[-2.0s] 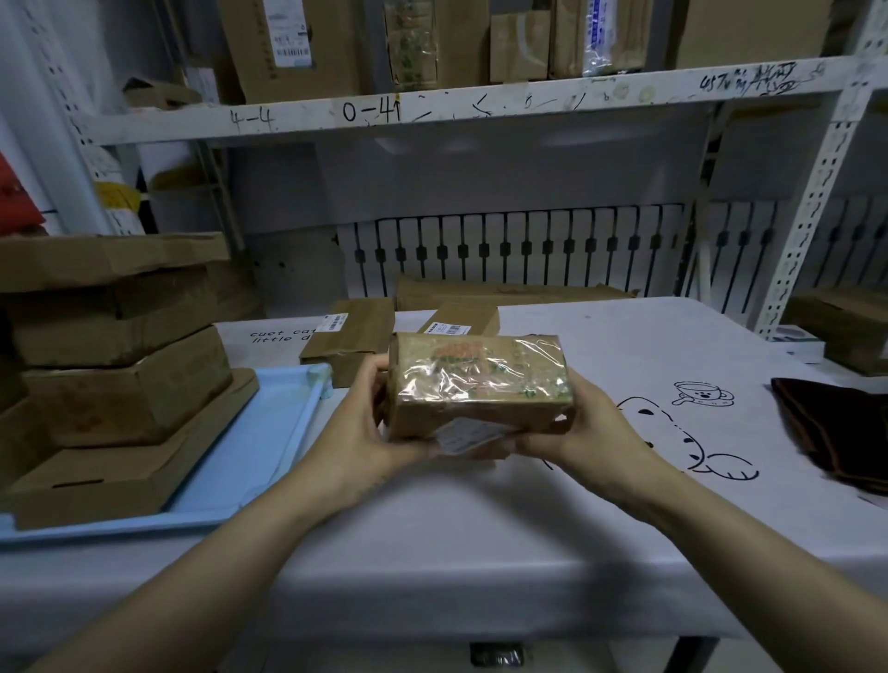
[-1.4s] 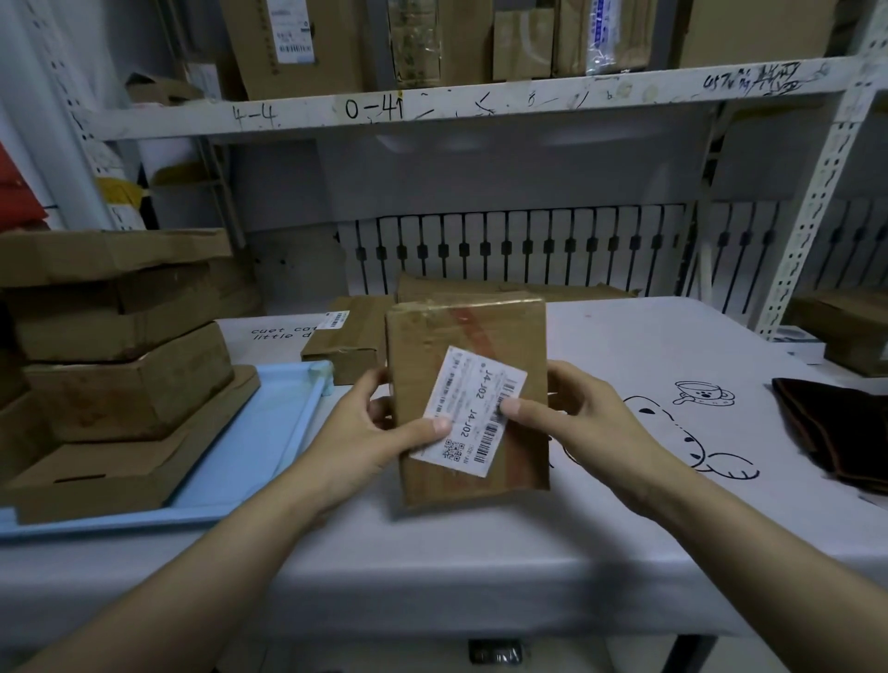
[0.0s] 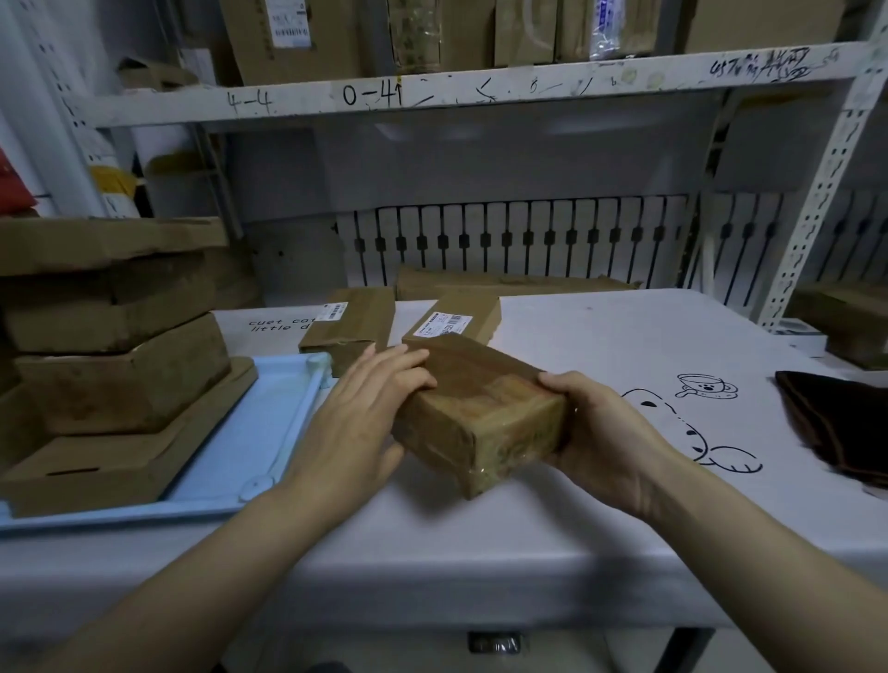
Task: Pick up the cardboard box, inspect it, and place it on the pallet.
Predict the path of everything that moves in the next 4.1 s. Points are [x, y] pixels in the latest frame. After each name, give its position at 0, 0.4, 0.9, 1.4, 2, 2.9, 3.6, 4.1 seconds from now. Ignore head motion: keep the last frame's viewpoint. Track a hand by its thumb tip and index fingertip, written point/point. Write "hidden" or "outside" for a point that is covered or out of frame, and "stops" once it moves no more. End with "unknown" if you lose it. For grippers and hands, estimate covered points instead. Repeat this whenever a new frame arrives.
taped cardboard box with red and green print: [479, 409] [471, 392] [475, 400] [475, 373] [455, 369] [79, 138] [49, 189] [67, 181]
left hand: [410, 439]/[432, 376] [414, 444]/[411, 354] [420, 438]/[424, 360] [450, 435]/[420, 361] [355, 332]/[429, 359] outside outside outside
right hand: [535, 378]/[508, 386] [551, 414]/[501, 386] [551, 412]/[503, 387] [573, 336]/[524, 350] [514, 344]/[492, 363] [104, 81]/[115, 129] [75, 115]/[99, 182] [116, 126]/[150, 185]

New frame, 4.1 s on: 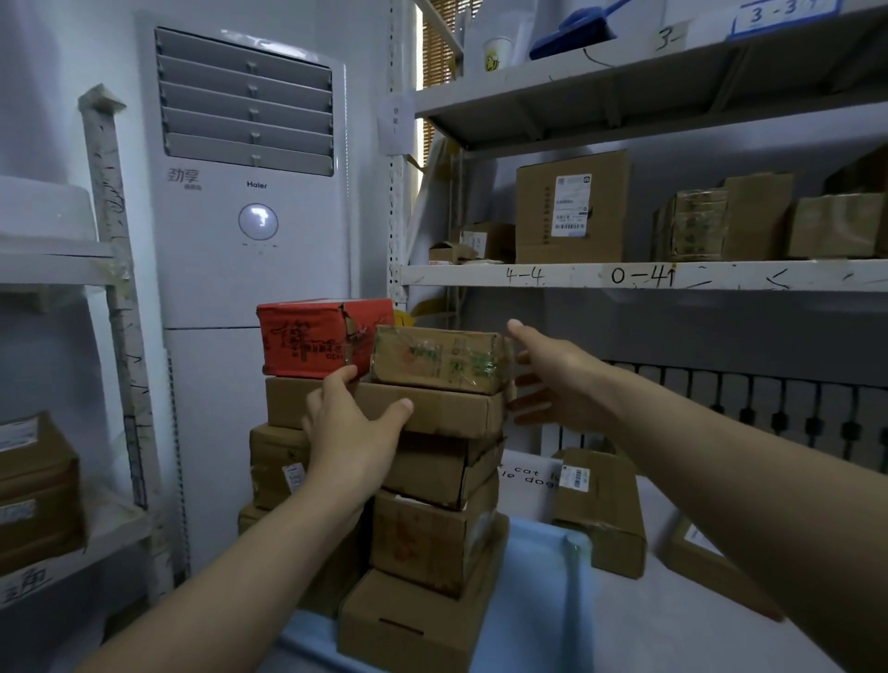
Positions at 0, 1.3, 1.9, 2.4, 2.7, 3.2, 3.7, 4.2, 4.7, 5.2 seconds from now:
long taped cardboard box with wraparound label: [599, 506] [608, 505] [659, 520] [772, 632] outside outside outside outside outside outside
left hand: [405, 393]/[356, 361] [613, 512]/[579, 512] [659, 530]/[624, 509] [753, 619]/[694, 594] outside outside outside outside/[814, 649] outside/[873, 670] outside
right hand: [511, 323]/[504, 362] [653, 532]/[663, 527] [702, 544]/[698, 552] [831, 637]/outside outside outside outside outside outside outside

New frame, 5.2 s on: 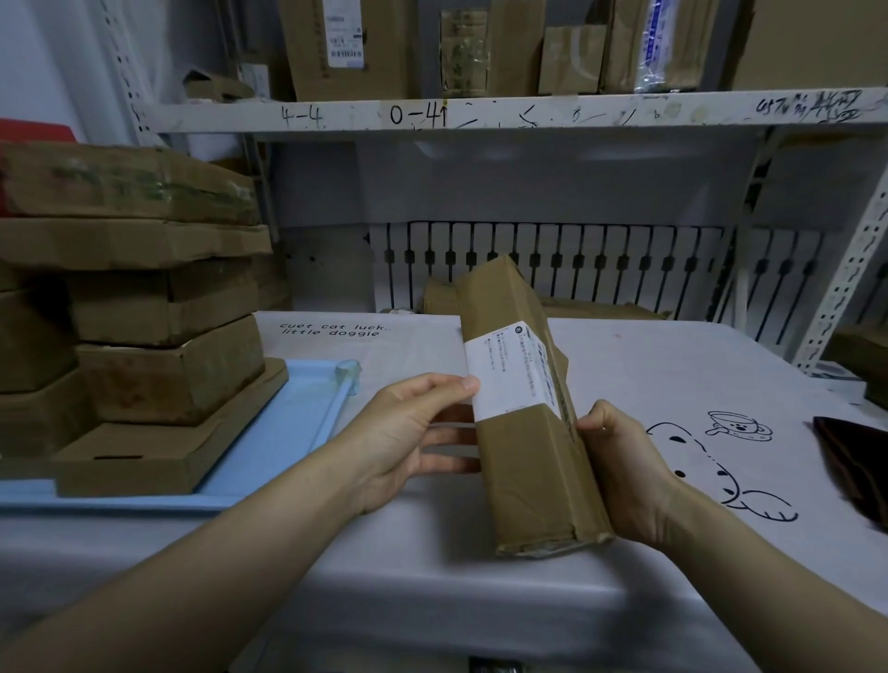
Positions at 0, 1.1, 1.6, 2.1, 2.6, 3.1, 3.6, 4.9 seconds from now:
long taped cardboard box with wraparound label: [530, 407] [536, 364] [516, 365] [476, 361] [481, 362] [474, 381] [478, 374] [487, 367]
left hand: [481, 384]/[481, 389] [493, 400]/[470, 329] [462, 427]/[451, 357] [445, 432]/[451, 395] [437, 390]/[378, 365] [456, 410]/[463, 316] [457, 407]/[465, 343] [460, 424]/[444, 384]
right hand: [572, 427]/[523, 433] [570, 433]/[546, 391] [557, 444]/[545, 379] [563, 457]/[552, 384] [534, 431]/[558, 370] [540, 433]/[543, 363] [536, 422]/[599, 320] [529, 422]/[537, 357]

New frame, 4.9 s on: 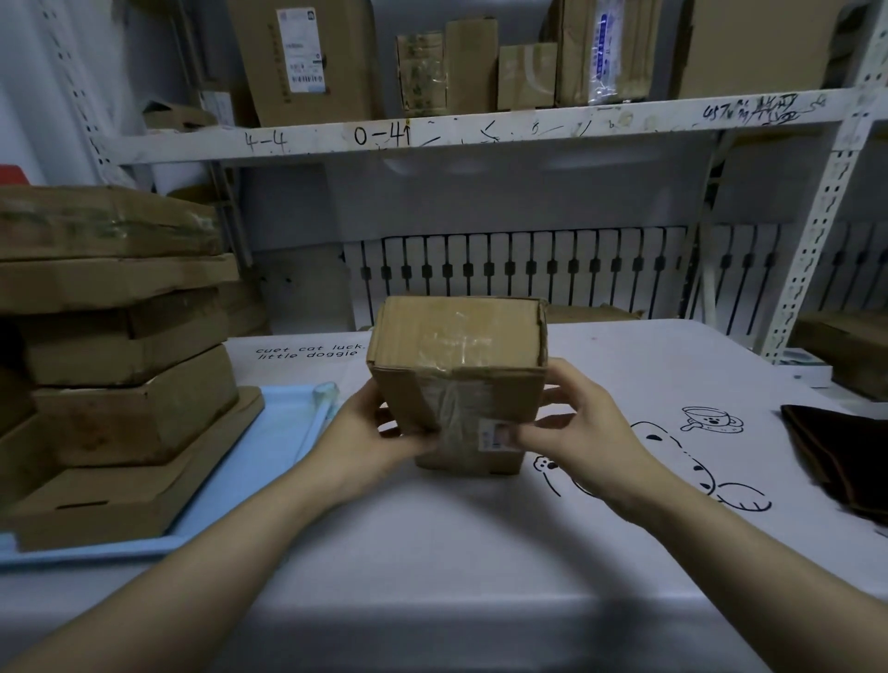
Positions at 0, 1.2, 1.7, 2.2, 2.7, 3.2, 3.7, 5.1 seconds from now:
long taped cardboard box with wraparound label: [459, 382] [471, 411] [467, 402] [463, 396] [486, 396] [486, 419] [506, 433] [460, 388]
left hand: [436, 441]/[419, 402] [400, 456]/[382, 381] [406, 424]/[373, 345] [438, 417]/[449, 422] [429, 368]/[452, 374] [470, 397]/[481, 420] [459, 431]/[437, 392] [388, 356]/[415, 371]
right hand: [504, 435]/[506, 369] [530, 439]/[558, 353] [511, 435]/[525, 359] [513, 376]/[504, 399] [528, 404]/[498, 418] [503, 420]/[477, 425] [540, 387]/[504, 413] [454, 359]/[445, 375]

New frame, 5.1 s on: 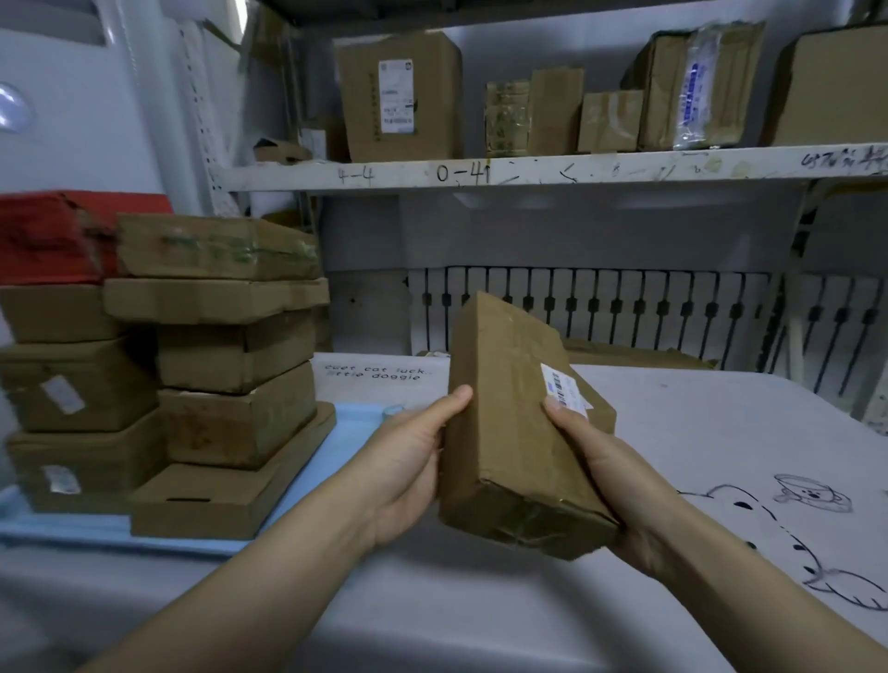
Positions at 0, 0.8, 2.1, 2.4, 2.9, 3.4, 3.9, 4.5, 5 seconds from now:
long taped cardboard box with wraparound label: [524, 423] [314, 189] [241, 196] [241, 199] [238, 192] stops
small flat cardboard box with barcode label: [597, 407] [597, 407] [597, 407] [597, 407] [597, 407] [597, 407] [597, 407] [551, 423] [545, 458]
left hand: [479, 390]/[497, 406] [83, 52]/[190, 113] [77, 159]/[122, 189] [71, 146]/[115, 180] [25, 105]/[22, 111] [375, 328]/[380, 324] [506, 424]/[508, 427] [531, 403]/[534, 417] [528, 454]/[532, 462]
right hand: [541, 399]/[525, 413] [308, 127]/[305, 149] [238, 121]/[267, 190] [244, 116]/[269, 181] [267, 119]/[282, 180] [472, 307]/[462, 344] [616, 416]/[627, 427] [577, 409]/[596, 427] [577, 435]/[581, 463]

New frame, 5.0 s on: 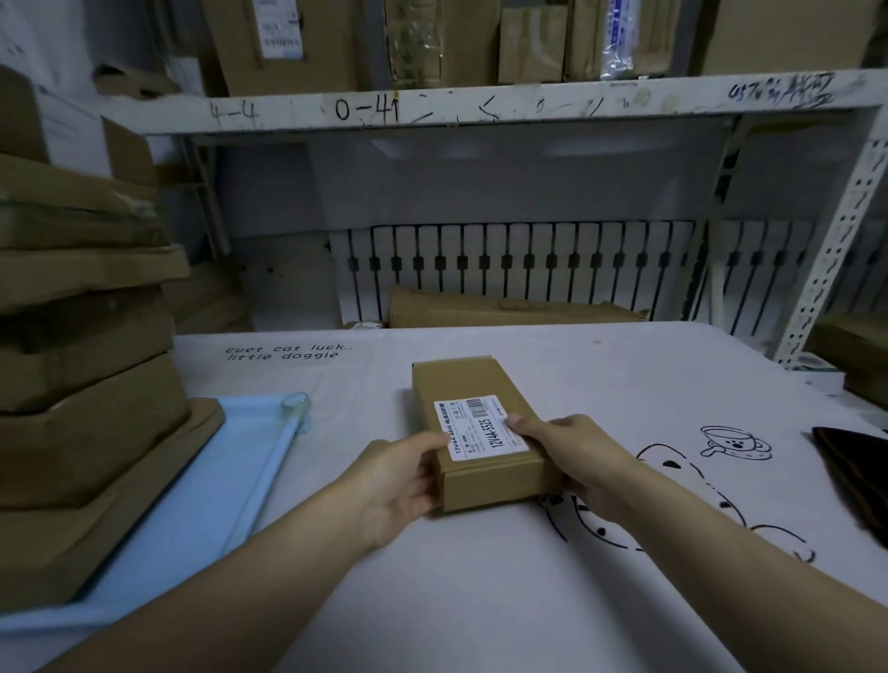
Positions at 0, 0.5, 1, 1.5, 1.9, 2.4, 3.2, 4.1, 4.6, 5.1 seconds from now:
small flat cardboard box with barcode label: [481, 432] [481, 424] [484, 415] [446, 414] [479, 397] [459, 427] [483, 423] [481, 428] [454, 432] [473, 430]
left hand: [449, 442]/[457, 449] [427, 503]/[418, 446] [449, 499]/[440, 421] [401, 490]/[410, 448] [416, 468]/[389, 456] [443, 472]/[454, 379] [431, 515]/[418, 430] [429, 480]/[444, 410] [361, 499]/[356, 433] [425, 490]/[441, 414]
right hand: [504, 414]/[512, 443] [535, 512]/[513, 458] [542, 495]/[529, 443] [527, 526]/[529, 471] [542, 460]/[566, 409] [509, 481]/[533, 418] [522, 501]/[517, 451] [526, 468]/[525, 392] [555, 489]/[555, 437] [524, 477]/[520, 423]

